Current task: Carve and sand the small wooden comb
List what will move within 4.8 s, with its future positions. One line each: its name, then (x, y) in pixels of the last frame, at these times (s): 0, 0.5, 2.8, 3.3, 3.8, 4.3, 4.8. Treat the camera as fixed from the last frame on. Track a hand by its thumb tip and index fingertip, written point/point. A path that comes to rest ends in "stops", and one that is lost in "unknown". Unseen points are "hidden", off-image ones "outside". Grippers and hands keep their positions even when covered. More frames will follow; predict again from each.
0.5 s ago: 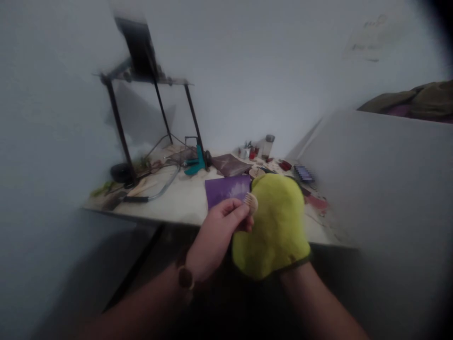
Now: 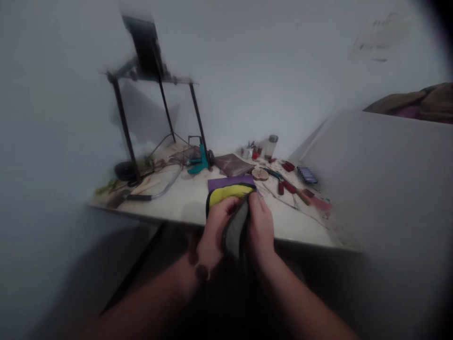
yellow and gray cloth: (234, 212) (295, 163) hidden hidden hidden (247, 192) (248, 191)
purple sandpaper sheet: (231, 184) (234, 190) (221, 154) stops
left hand: (250, 211)/(248, 209) (230, 196)/(230, 193) (245, 169)/(249, 167) (250, 176)/(254, 171) (246, 170)/(245, 172) (242, 165)/(240, 169) (247, 169)/(249, 172)
right hand: (253, 195)/(244, 204) (328, 127)/(311, 138) unknown

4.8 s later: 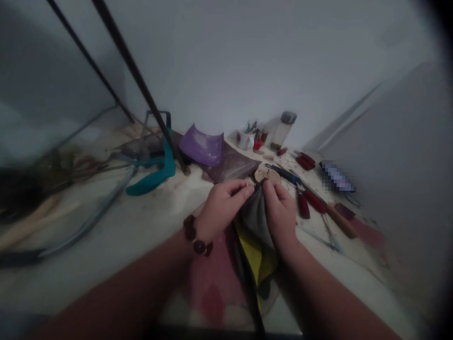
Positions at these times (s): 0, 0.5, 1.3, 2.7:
yellow and gray cloth: (256, 236) (253, 237) (261, 226) (254, 236)
left hand: (254, 186)/(256, 190) (250, 186)/(253, 190) (247, 181)/(251, 186) (256, 194)/(260, 199)
right hand: (263, 182)/(258, 192) (258, 185)/(258, 193) (283, 175)/(270, 185) (267, 182)/(252, 184)

